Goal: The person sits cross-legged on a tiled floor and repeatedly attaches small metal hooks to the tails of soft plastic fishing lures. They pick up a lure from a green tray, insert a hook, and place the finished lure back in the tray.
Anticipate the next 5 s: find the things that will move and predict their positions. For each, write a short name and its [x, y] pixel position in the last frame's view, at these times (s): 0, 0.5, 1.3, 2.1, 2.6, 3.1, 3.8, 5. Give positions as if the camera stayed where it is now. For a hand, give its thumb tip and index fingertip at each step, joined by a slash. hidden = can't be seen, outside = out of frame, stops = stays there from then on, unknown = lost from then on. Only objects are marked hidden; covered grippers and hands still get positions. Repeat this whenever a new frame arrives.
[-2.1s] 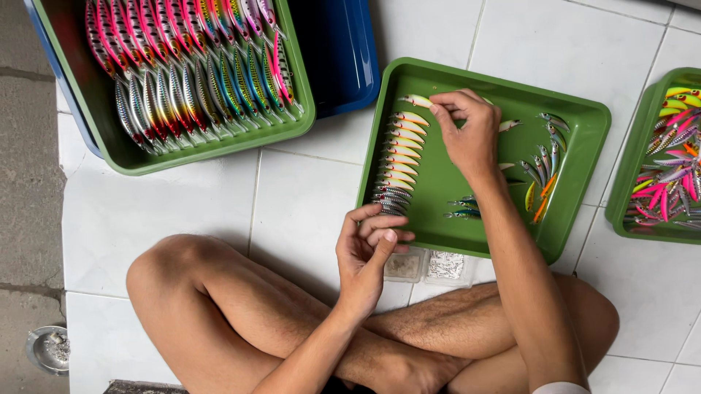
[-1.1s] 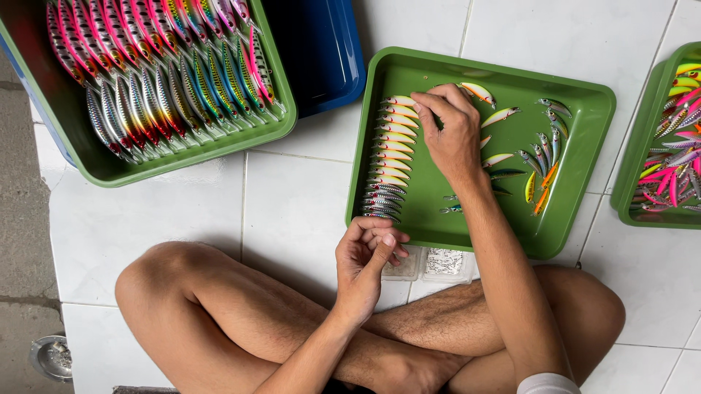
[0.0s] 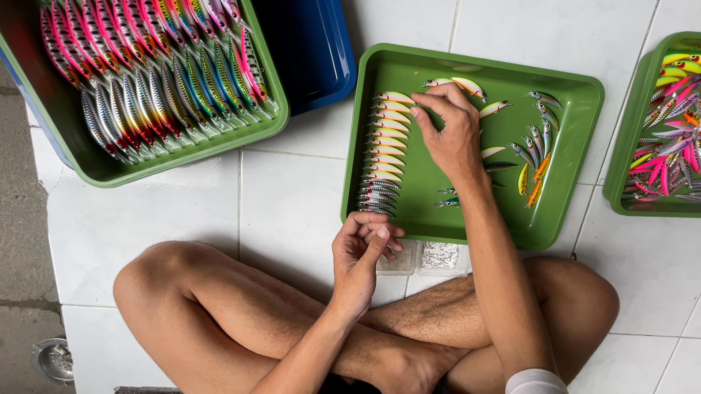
cream and yellow fishing lure: [494, 108] [494, 108] hidden [421, 249] [406, 242] [408, 248] [409, 250] [410, 257]
left hand: [386, 228]/[386, 219] [390, 230]/[381, 222] [443, 283]/[442, 268] [437, 282]/[438, 253] [394, 246]/[401, 232] [398, 248]/[407, 235] [400, 248]/[409, 235] [453, 285]/[444, 262]
right hand: [413, 106]/[412, 97] [512, 105]/[499, 90] [445, 296]/[441, 301] [429, 288]/[432, 267] [458, 267]/[451, 262] [442, 252]/[440, 249] [441, 256]/[439, 251] [454, 281]/[448, 275]

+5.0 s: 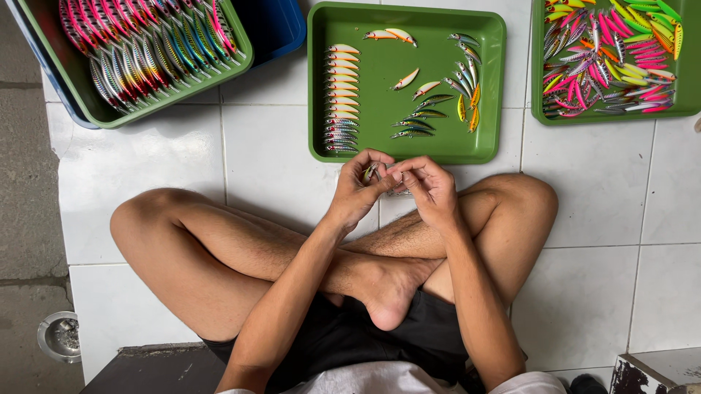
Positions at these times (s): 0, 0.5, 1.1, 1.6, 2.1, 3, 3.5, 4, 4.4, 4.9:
small metal hook: [391, 171] [393, 174] [390, 166] hidden hidden [406, 162] [408, 160] [410, 159] [407, 159] [406, 165]
left hand: [403, 177]/[395, 163] [400, 177]/[391, 165] [389, 168]/[391, 165] [389, 171]/[391, 167] [390, 173]/[393, 172] [360, 186]/[363, 186] [357, 193]/[362, 191] [354, 189]/[362, 185] [357, 179]/[382, 169] [376, 165]/[387, 149]
right hand: [403, 171]/[398, 170] [401, 170]/[396, 170] [399, 169]/[398, 157] [400, 164]/[392, 164] [396, 168]/[392, 168] [411, 167]/[409, 161] stops

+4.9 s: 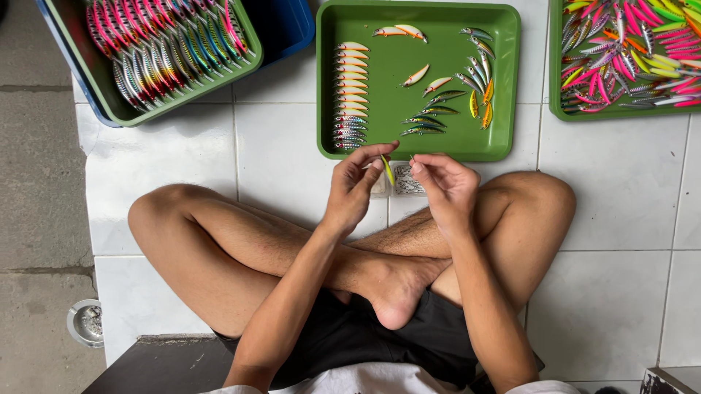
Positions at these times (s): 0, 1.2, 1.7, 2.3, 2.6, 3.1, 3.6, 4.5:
right hand: [414, 167]/[415, 158] [403, 165]/[402, 163] [402, 165]/[398, 165] [401, 165]/[397, 166] [397, 166]/[394, 168] [397, 175]/[402, 164] [391, 177]/[399, 165] [392, 173]/[391, 172]

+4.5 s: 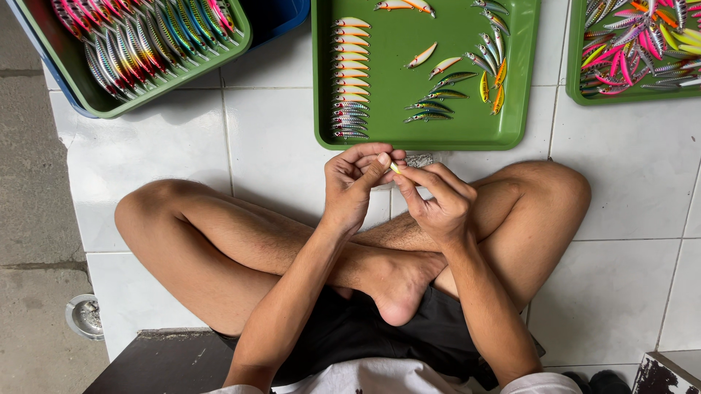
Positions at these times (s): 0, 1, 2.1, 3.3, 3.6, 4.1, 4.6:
cream and yellow fishing lure: [395, 167] [399, 165] [371, 145] [347, 11] stops
cream and yellow fishing lure: [423, 55] [423, 55] [423, 55] [423, 55] [423, 55] [423, 55] [419, 97]
left hand: [390, 154]/[392, 146] [396, 154]/[392, 141] [370, 134]/[364, 127] [377, 131]/[378, 130] [378, 131]/[379, 130] [387, 140]/[389, 135] [366, 127]/[363, 118]
right hand: [398, 170]/[397, 169] [402, 165]/[402, 161] [380, 153]/[378, 142] [364, 10]/[359, 10] [365, 10]/[360, 10] [419, 33]/[411, 29] [390, 100]/[381, 91]

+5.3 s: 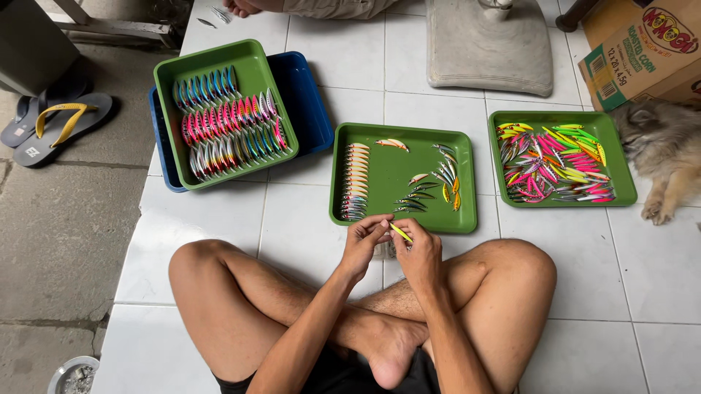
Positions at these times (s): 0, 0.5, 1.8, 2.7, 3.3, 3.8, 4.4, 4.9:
cream and yellow fishing lure: [401, 232] [371, 217] [374, 221] [373, 222] [384, 234] hidden hidden hidden
left hand: [390, 222]/[393, 214] [364, 209]/[361, 201] [368, 206]/[369, 197] [368, 207]/[370, 198] [400, 229]/[401, 220] [393, 223]/[396, 221] [394, 221]/[394, 220] [397, 227]/[399, 224]
right hand: [395, 232]/[393, 226] [407, 234]/[407, 215] [403, 246]/[400, 245] [410, 230]/[409, 234] [410, 222]/[408, 219] [404, 223]/[400, 220] [402, 222]/[397, 220] [401, 225]/[397, 226]

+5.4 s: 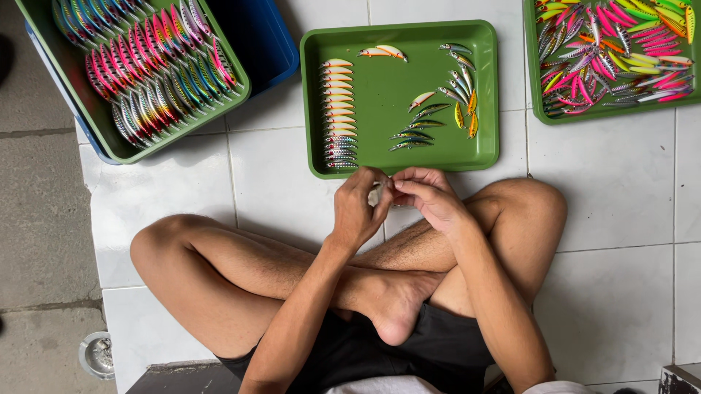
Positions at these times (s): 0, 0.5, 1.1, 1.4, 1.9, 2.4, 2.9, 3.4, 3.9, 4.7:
small metal hook: hidden [405, 171] [413, 166] [418, 163] hidden hidden hidden hidden hidden hidden
left hand: [385, 183]/[386, 187] [352, 192]/[353, 191] [359, 189]/[364, 179] [350, 188]/[364, 174] [374, 185]/[379, 169] [369, 183]/[375, 170] [365, 183]/[375, 171] [366, 184]/[374, 176] [377, 186]/[371, 176] [368, 179]/[367, 171]
right hand: [394, 183]/[392, 179] [409, 176]/[407, 169] [417, 172]/[415, 165] [422, 168]/[420, 162] [391, 189]/[392, 183] [380, 184]/[375, 184] [381, 184]/[384, 178] [382, 183]/[381, 180] [379, 183]/[379, 180] [382, 196]/[388, 196]

